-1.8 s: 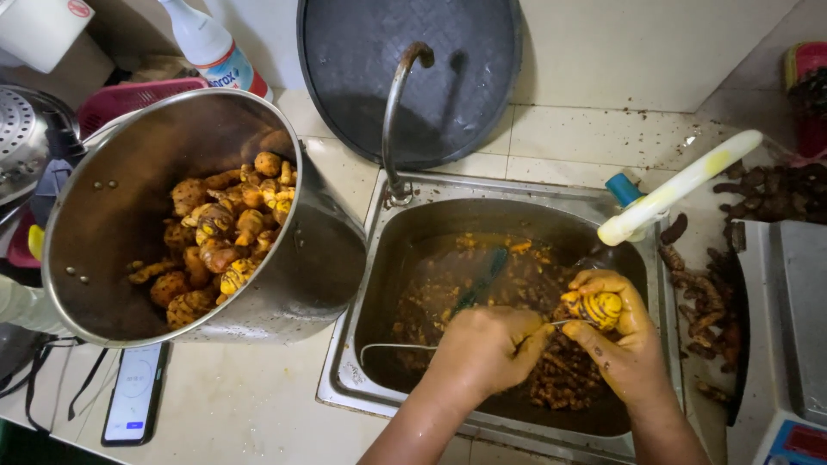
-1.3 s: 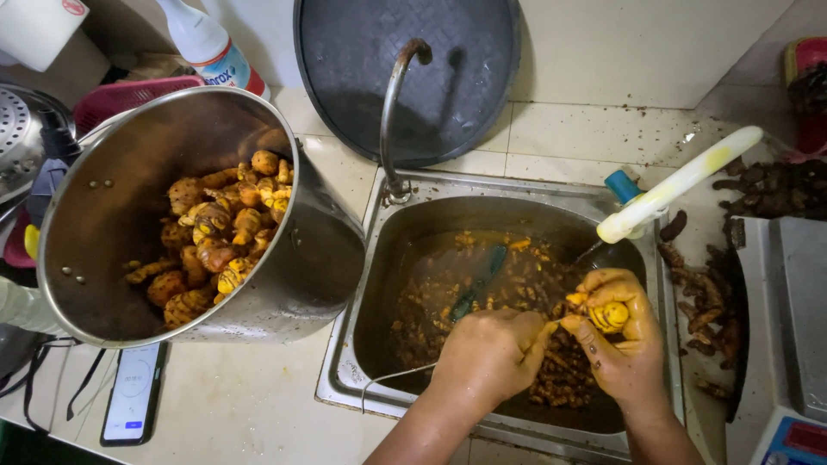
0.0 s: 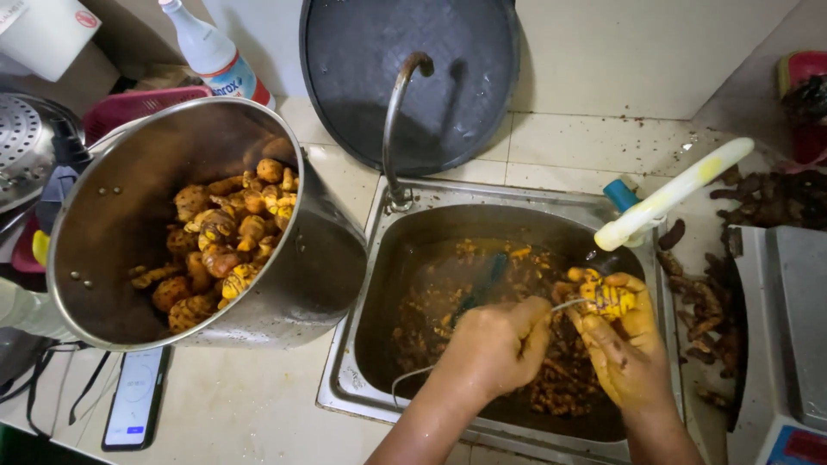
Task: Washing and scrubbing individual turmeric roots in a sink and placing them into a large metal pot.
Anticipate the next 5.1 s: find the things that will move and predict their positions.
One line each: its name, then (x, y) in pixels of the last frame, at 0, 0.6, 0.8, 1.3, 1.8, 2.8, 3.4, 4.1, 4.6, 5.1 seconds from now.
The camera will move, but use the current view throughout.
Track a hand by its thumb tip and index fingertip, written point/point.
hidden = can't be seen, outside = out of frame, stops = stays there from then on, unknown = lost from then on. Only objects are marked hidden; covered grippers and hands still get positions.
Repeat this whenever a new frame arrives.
knobby yellow turmeric root: (602, 296) (624, 326) (626, 328) (629, 330) (629, 307) (638, 321) (639, 336) (655, 339) (644, 336) (653, 355)
thin bent metal wire: (423, 371) (427, 385) (435, 386) (431, 391) (585, 313) (443, 381) (435, 395) (604, 341) (616, 333) hidden
left hand: (540, 326)/(546, 316) (535, 353)/(567, 331) (538, 352)/(571, 326) (538, 352)/(575, 324) (550, 336)/(582, 308) (553, 360)/(593, 330) (549, 371)/(591, 339) (555, 365)/(593, 343) stops
right hand: (591, 319)/(608, 285) (586, 330)/(606, 326) (588, 327)/(611, 327) (588, 326)/(607, 311) (604, 340)/(630, 277) (599, 344)/(635, 282) (589, 346)/(612, 309) (595, 358)/(653, 301) (596, 335)/(619, 304) (596, 335)/(621, 325)

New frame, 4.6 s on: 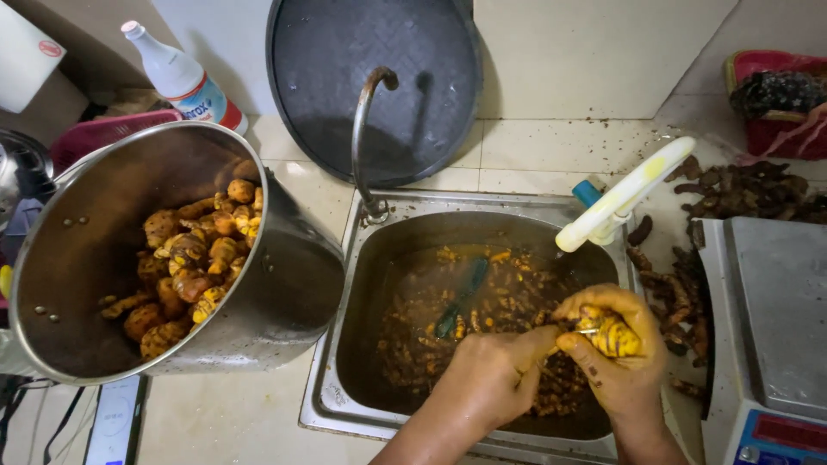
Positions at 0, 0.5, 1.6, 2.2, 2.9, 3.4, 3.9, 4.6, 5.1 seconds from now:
knobby yellow turmeric root: (610, 333) (618, 351) (605, 333) (645, 298) (519, 342) (577, 332) (586, 331) (570, 323) (547, 321)
thin bent metal wire: (584, 332) hidden (451, 317) (498, 337) (477, 260) (549, 368) (544, 353) (532, 315) hidden
left hand: (529, 364)/(559, 334) (530, 364)/(563, 338) (551, 339)/(548, 328) (454, 371)/(481, 326) (469, 296)/(487, 258) (510, 391)/(540, 364) (536, 367)/(546, 347) (515, 306)/(535, 313) (527, 323)/(531, 316)
right hand: (565, 335)/(585, 303) (564, 335)/(587, 324) (575, 338)/(583, 322) (626, 285)/(628, 282) (502, 346)/(501, 341) (563, 353)/(563, 316) (570, 340)/(576, 339) (567, 344)/(564, 311) (531, 349)/(539, 308)

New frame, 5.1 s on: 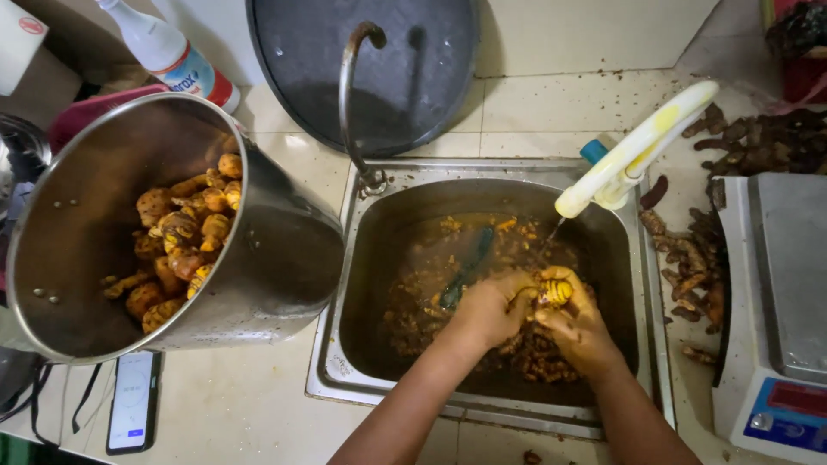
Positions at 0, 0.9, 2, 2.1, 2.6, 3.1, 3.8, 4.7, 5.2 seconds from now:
knobby yellow turmeric root: (553, 292) (562, 294) (581, 296) (580, 295) (580, 294) (579, 293) (572, 299) (572, 310) (572, 317)
left hand: (532, 295)/(536, 288) (538, 282)/(541, 278) (554, 304)/(557, 297) (553, 302)/(555, 298) (561, 299)/(555, 292) (567, 311)/(552, 299) (564, 308)/(554, 300) (555, 315)/(544, 302) (561, 322)/(548, 308)
right hand: (535, 322)/(544, 279) (545, 307)/(564, 283) (565, 309)/(576, 297) (563, 310)/(574, 297) (559, 313)/(574, 278) (563, 311)/(573, 279) (550, 321)/(557, 266) (553, 331)/(553, 279) (561, 342)/(554, 290)

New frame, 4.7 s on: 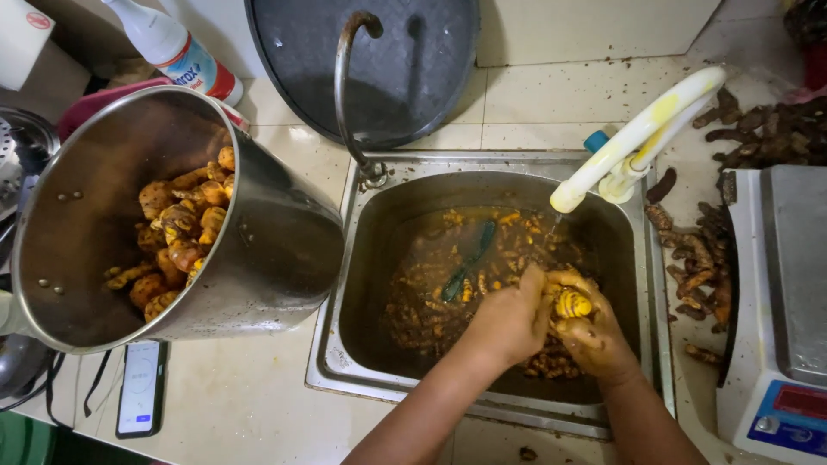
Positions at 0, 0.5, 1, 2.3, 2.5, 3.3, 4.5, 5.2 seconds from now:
knobby yellow turmeric root: (571, 304) (571, 311) (564, 306) (557, 297) (560, 295) (566, 296) (579, 306) (556, 294)
thin bent metal wire: hidden hidden hidden (417, 346) (422, 353) (421, 358) (444, 355) (420, 353)
left hand: (552, 309)/(541, 296) (557, 316)/(546, 302) (544, 297)/(546, 290) (537, 312)/(526, 317) (538, 308)/(527, 316) (546, 304)/(547, 315) (551, 307)/(549, 319) (537, 303)/(540, 309)
right hand: (552, 325)/(553, 273) (559, 337)/(554, 284) (548, 326)/(551, 275) (542, 310)/(543, 280) (542, 307)/(547, 284) (554, 308)/(555, 291) (571, 306)/(579, 303) (547, 312)/(549, 259)

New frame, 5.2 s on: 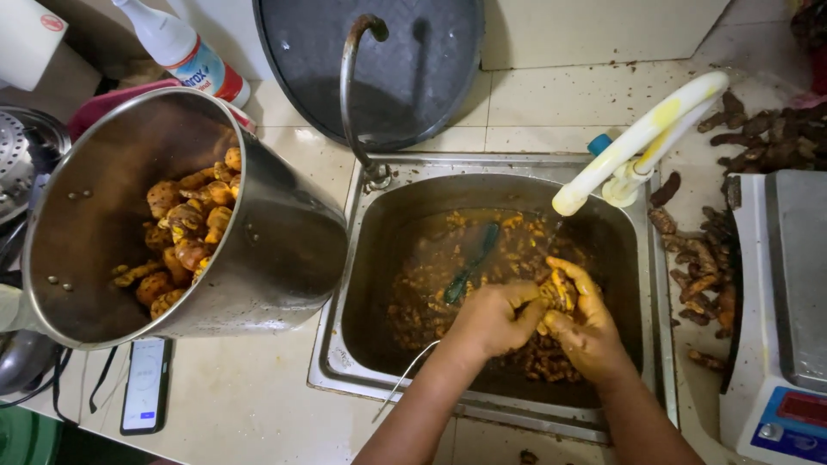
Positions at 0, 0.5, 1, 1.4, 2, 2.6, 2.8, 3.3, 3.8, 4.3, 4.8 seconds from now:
knobby yellow turmeric root: (558, 297) (571, 299) (576, 302) (578, 298) (570, 292) (579, 301) (577, 302) (569, 287) (567, 306) (577, 310) (580, 307)
thin bent metal wire: (421, 354) (433, 351) (439, 366) hidden hidden hidden hidden hidden (427, 371) hidden hidden
left hand: (538, 305)/(542, 311) (543, 304)/(547, 307) (549, 310)/(538, 323) (556, 310)/(551, 320) (548, 304)/(540, 315) (561, 306)/(556, 321) (559, 305)/(554, 314) (537, 288)/(528, 300) (552, 314)/(546, 322) (561, 304)/(557, 316) (556, 304)/(552, 321)
right hand: (548, 315)/(552, 262) (558, 306)/(570, 282) (566, 314)/(576, 295) (563, 309)/(584, 285) (554, 312)/(570, 272) (566, 299)/(578, 281) (564, 304)/(576, 290) (565, 302)/(576, 249) (562, 307)/(564, 276) (564, 313)/(572, 290) (568, 310)/(575, 301)

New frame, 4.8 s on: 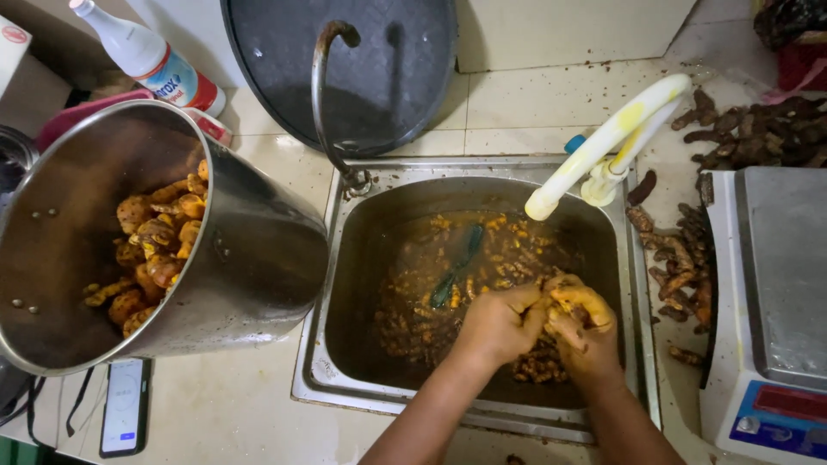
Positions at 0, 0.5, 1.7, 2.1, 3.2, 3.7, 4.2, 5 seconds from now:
knobby yellow turmeric root: (561, 307) (546, 300) (559, 303) (563, 302) (544, 302) (559, 275) (537, 291) (555, 303)
thin bent metal wire: hidden hidden hidden hidden (407, 382) (405, 366) (402, 351) (414, 361)
left hand: (537, 306)/(533, 323) (528, 301)/(534, 311) (540, 308)/(547, 311) (534, 304)/(533, 315) (523, 304)/(531, 302) (515, 299)/(512, 275) (503, 297)/(510, 281) (531, 314)/(539, 298)
right hand: (550, 310)/(555, 302) (546, 318)/(541, 273) (555, 306)/(556, 293) (555, 301)/(564, 299) (539, 311)/(551, 264) (589, 277)/(555, 258) (541, 314)/(536, 270) (540, 322)/(547, 288)

